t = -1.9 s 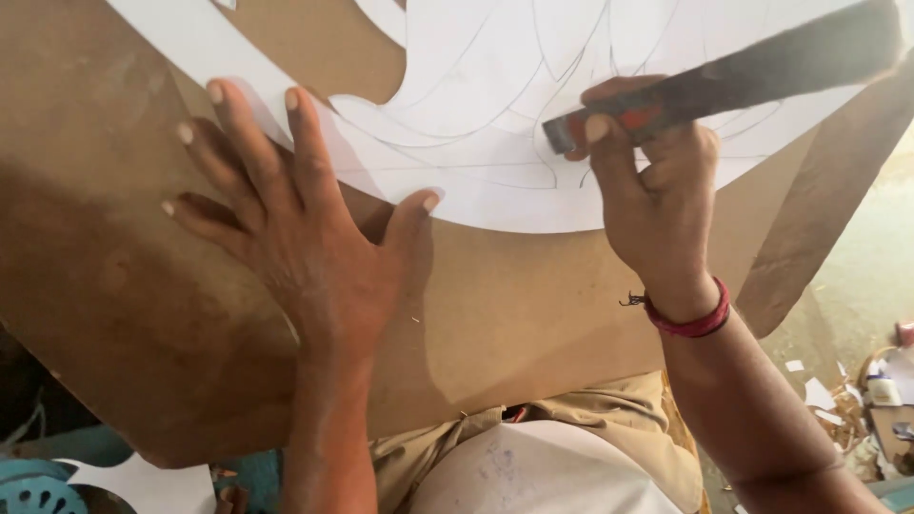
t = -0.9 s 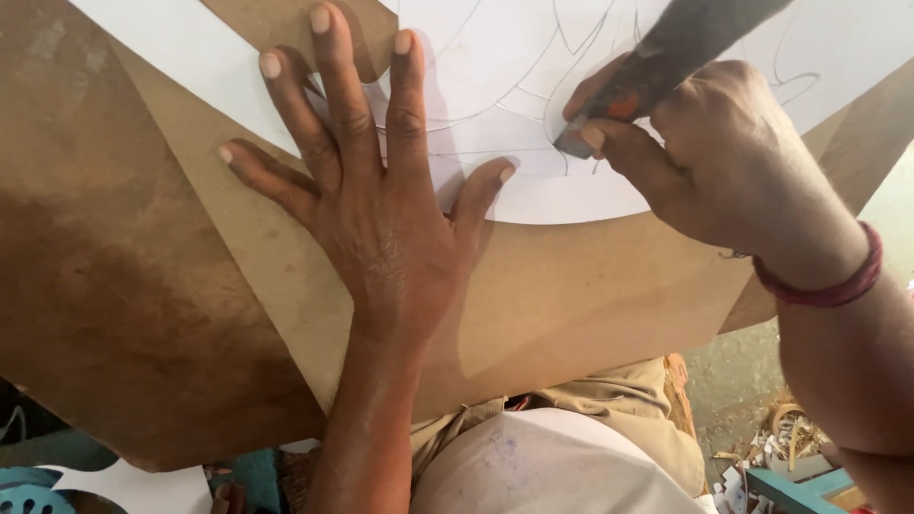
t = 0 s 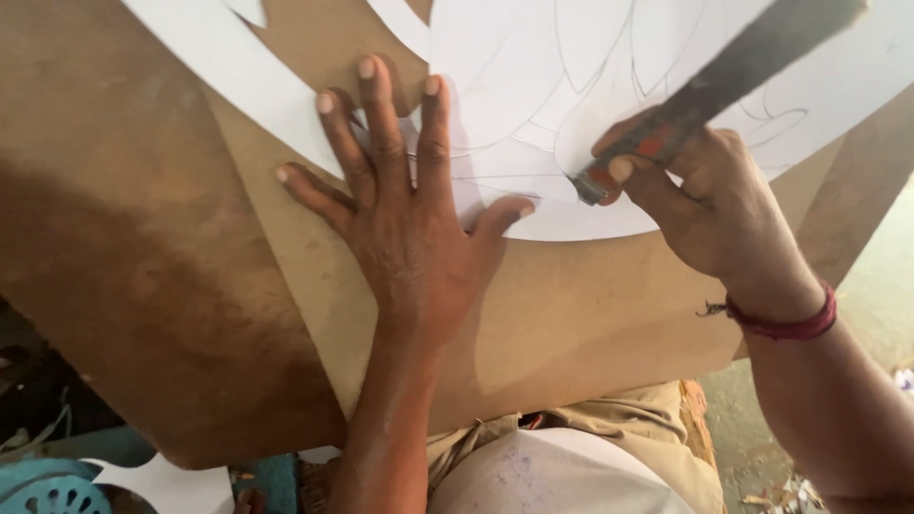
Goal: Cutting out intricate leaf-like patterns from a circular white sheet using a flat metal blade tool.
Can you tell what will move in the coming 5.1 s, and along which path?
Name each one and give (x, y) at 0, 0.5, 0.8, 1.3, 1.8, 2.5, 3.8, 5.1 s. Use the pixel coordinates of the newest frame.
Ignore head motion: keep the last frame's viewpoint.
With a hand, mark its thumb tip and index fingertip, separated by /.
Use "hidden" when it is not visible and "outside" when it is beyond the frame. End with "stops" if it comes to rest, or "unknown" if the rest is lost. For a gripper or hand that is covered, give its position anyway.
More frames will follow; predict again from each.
flat metal blade tool: (721, 83) (732, 114) (718, 116) (721, 124) (696, 87) (704, 145) (731, 195) (844, 152)
circular white sheet with leaf pattern: (536, 93) (536, 93) (536, 93) (536, 93) (536, 93) (536, 93) (536, 93) (505, 10)
long white paper cutout: hidden hidden hidden hidden (492, 183) (475, 233) hidden hidden
left hand: (535, 209)/(431, 86) (530, 216)/(428, 97) (525, 220)/(431, 97) (535, 213)/(433, 92) (519, 218)/(414, 98) (427, 190)/(434, 183) (128, 120)/(74, 90) (537, 289)/(489, 204)
right hand: (611, 162)/(600, 169) (612, 152)/(604, 139) (602, 150)/(597, 140) (603, 143)/(598, 137) (588, 152)/(574, 152) (604, 186)/(576, 192) (622, 216)/(610, 202) (759, 141)/(773, 135)

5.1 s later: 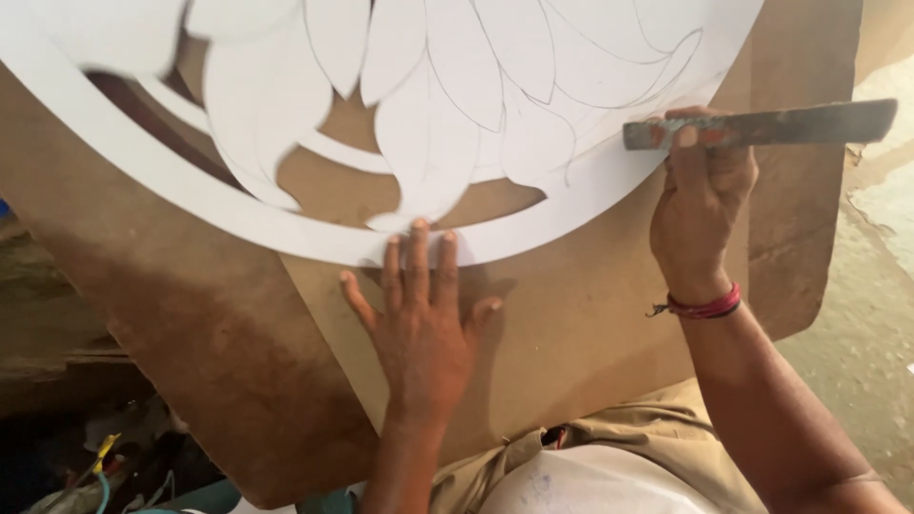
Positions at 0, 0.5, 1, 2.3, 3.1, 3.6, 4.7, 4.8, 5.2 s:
flat metal blade tool: (760, 128) (782, 31) (699, 116) (563, 84) (595, 95) (614, 105) (714, 101) (662, 86) (596, 105)
circular white sheet with leaf pattern: (400, 86) (358, 126) (353, 144) (359, 166) (359, 166) (359, 166) (399, 125) (390, 134) (380, 153)
left hand: (496, 298)/(448, 230) (488, 196)/(477, 145) (528, 197)/(484, 112) (523, 198)/(478, 121) (521, 187)/(481, 124) (520, 191)/(480, 126) (482, 239)/(468, 156) (489, 236)/(467, 161) (503, 206)/(467, 141)
right hand: (684, 133)/(689, 126) (710, 36)/(720, 12) (589, 133)/(590, 117) (546, 101)/(545, 98) (562, 126)/(554, 112) (557, 136)/(557, 123) (603, 138)/(612, 128) (575, 122)/(578, 118) (548, 120)/(557, 108)

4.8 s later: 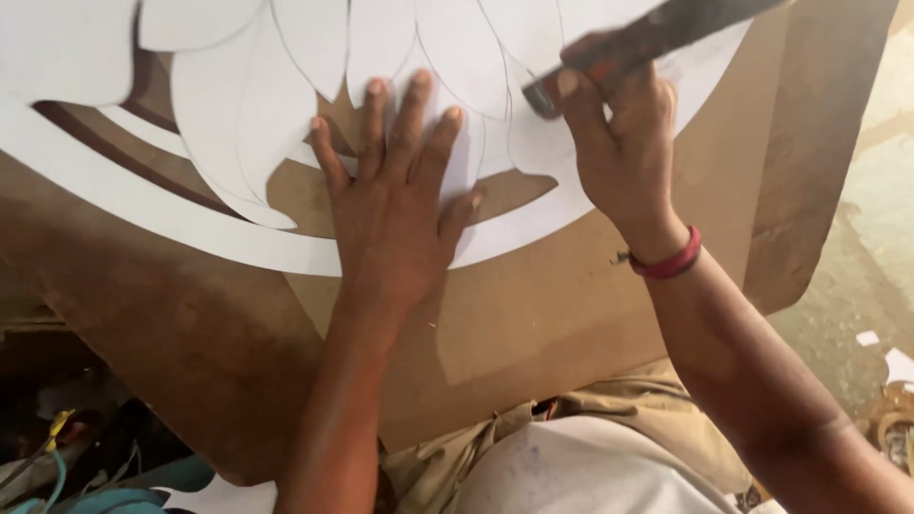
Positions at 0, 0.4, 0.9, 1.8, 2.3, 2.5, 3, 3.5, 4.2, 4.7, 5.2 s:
flat metal blade tool: (664, 29) (594, 49) (536, 61) (561, 68) (581, 77) (584, 84) (600, 99) (605, 106) (696, 69) (540, 67) (469, 99)
circular white sheet with leaf pattern: (371, 79) (361, 97) (352, 112) (352, 112) (352, 112) (352, 112) (352, 112) (352, 112) (375, 97) (472, 128) (440, 155)
left hand: (477, 198)/(454, 116) (493, 164)/(455, 94) (488, 156)/(449, 85) (483, 159)/(447, 91) (486, 162)/(445, 91) (487, 164)/(444, 89) (487, 165)/(443, 87) (489, 160)/(443, 84) (431, 182)/(412, 107) (458, 185)/(415, 86) (447, 183)/(400, 85)
right hand: (571, 71)/(575, 66) (543, 66)/(553, 54) (534, 60)/(545, 61) (545, 85)/(538, 74) (543, 96)/(538, 88) (543, 105)/(541, 101) (538, 125)/(540, 114) (532, 135)/(534, 123) (579, 112)/(580, 104) (478, 97)/(475, 88) (454, 98)/(466, 111)

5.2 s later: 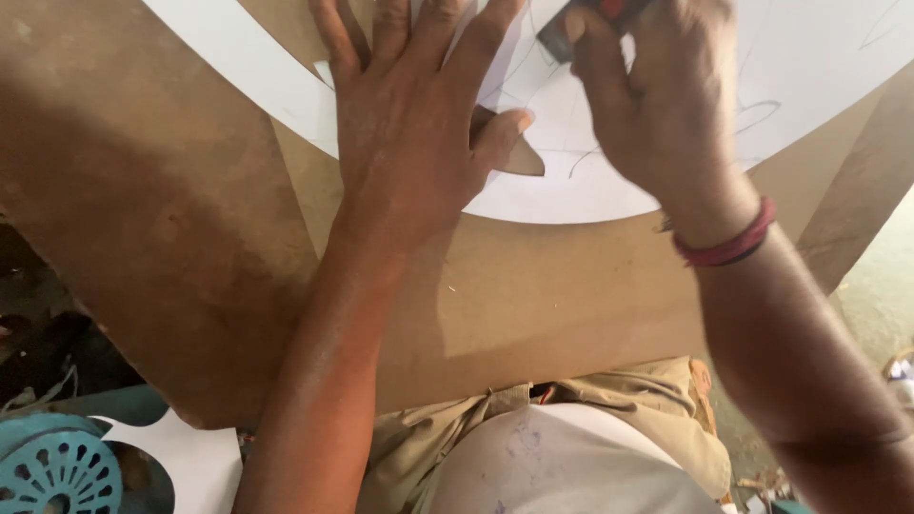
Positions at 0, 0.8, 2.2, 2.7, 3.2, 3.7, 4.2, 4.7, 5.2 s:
flat metal blade tool: (593, 14) (612, 36) (897, 137) (910, 42) outside outside outside outside outside
circular white sheet with leaf pattern: (536, 79) (536, 79) outside outside outside stops
left hand: (527, 117)/outside (527, 120)/outside (606, 157)/(573, 65) (632, 90)/outside (654, 77)/outside (659, 59)/outside (647, 46)/outside (640, 41)/outside unknown
right hand: (575, 9)/(583, 30) (603, 59)/(610, 64) (820, 128)/(825, 124) (773, 35)/(784, 22) outside outside outside (714, 7)/outside (705, 26)/(702, 17)

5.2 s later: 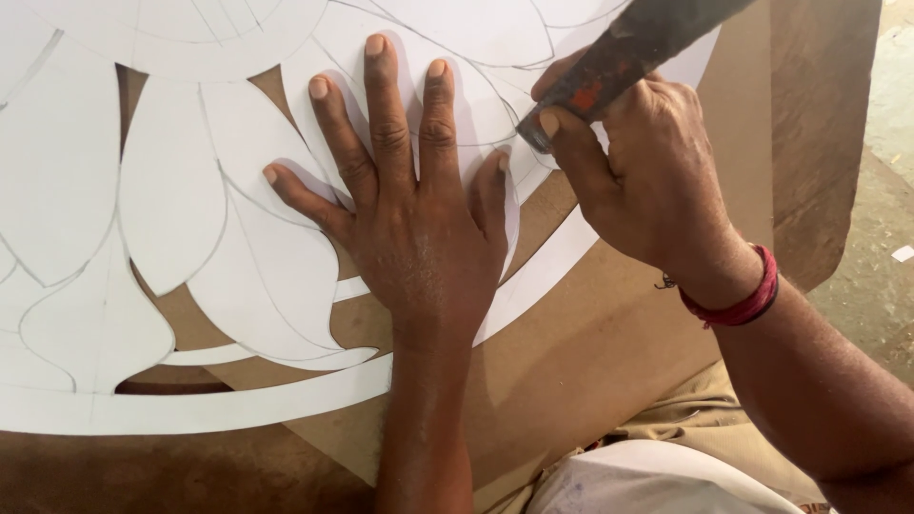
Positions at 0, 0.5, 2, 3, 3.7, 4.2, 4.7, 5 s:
flat metal blade tool: (633, 50) (701, 44) (724, 126) (785, 156) (806, 153) (788, 170) (717, 184) (741, 188)
circular white sheet with leaf pattern: (271, 171) (271, 171) (271, 171) (256, 93) (314, 217) (334, 238) (334, 238) (383, 232)
small white paper scrap: hidden hidden (512, 130) (714, 415) stops
right hand: (551, 114)/(544, 107) (589, 107)/(585, 93) (619, 155)/(614, 133) (674, 171)/(670, 157) (693, 169)/(708, 168) (697, 190)/(711, 191) (626, 212)/(624, 204) (641, 210)/(643, 202)

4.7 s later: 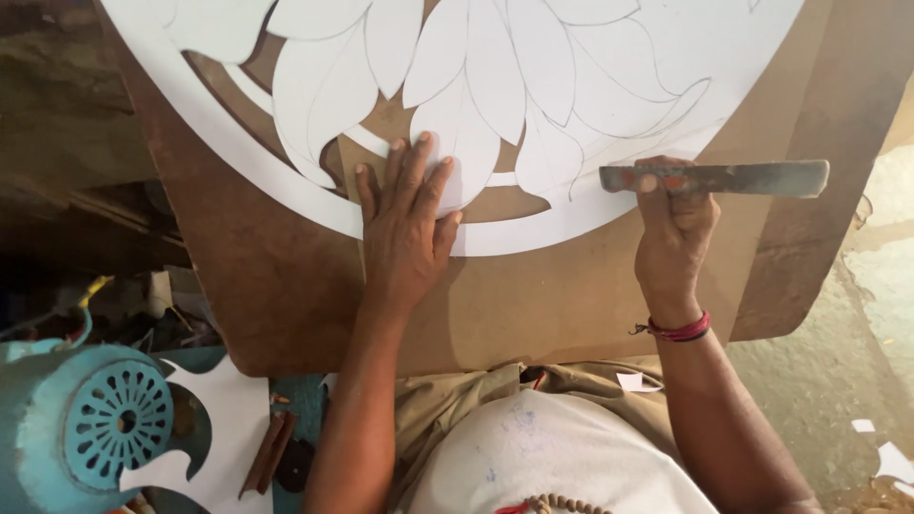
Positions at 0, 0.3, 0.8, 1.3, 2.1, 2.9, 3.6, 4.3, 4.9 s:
flat metal blade tool: (714, 178) (728, 185) (740, 184) (774, 170) (775, 177) (732, 210) (680, 94) (586, 29) (592, 31)
circular white sheet with leaf pattern: (457, 86) (489, 91) (516, 86) (503, 74) (506, 60) (445, 102) (440, 120) stops
left hand: (457, 215)/(449, 163) (355, 183)/(318, 139) (354, 191)/(294, 153) (386, 260)/(355, 222) (366, 261)/(350, 227) (507, 156)/(469, 89) (511, 155)/(474, 91) (512, 163)/(474, 99) (508, 159)/(475, 102)
right hand: (644, 178)/(646, 171) (655, 179)/(659, 172) (674, 180)/(687, 181) (706, 162)/(706, 157) (704, 169)/(705, 159) (665, 206)/(668, 200) (593, 111)/(601, 107) (560, 43)/(565, 46) (552, 64)/(552, 51)

